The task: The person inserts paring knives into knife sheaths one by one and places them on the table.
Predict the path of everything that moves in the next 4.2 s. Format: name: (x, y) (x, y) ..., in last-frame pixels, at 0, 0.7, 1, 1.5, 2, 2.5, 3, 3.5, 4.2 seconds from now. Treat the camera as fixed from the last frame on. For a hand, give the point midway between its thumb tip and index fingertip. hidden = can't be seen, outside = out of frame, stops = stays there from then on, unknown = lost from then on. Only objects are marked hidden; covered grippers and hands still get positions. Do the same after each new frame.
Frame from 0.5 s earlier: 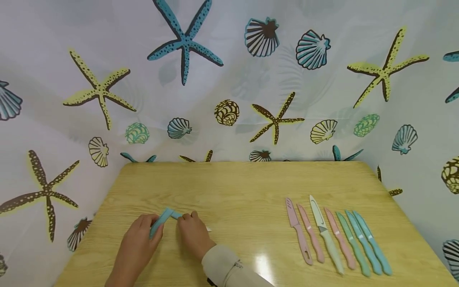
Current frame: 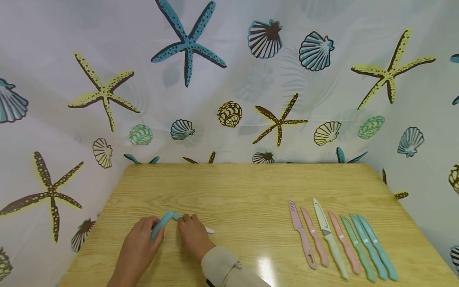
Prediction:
blue knife sheath: (161, 225) (164, 224) (168, 225) (175, 224) (181, 225) (186, 225) (192, 228) (200, 230) (206, 236)
blue-handled paring knife with white blade: (193, 224) (198, 228) (205, 228) (217, 227) (225, 235) (232, 230) (251, 228) (243, 242) (242, 248)
left hand: (167, 221) (169, 222) (173, 221) (180, 221) (185, 223) (189, 223) (194, 225) (203, 227) (209, 231)
right hand: (186, 223) (192, 234) (202, 233) (217, 233) (235, 233) (242, 233) (259, 232) (255, 246) (255, 249)

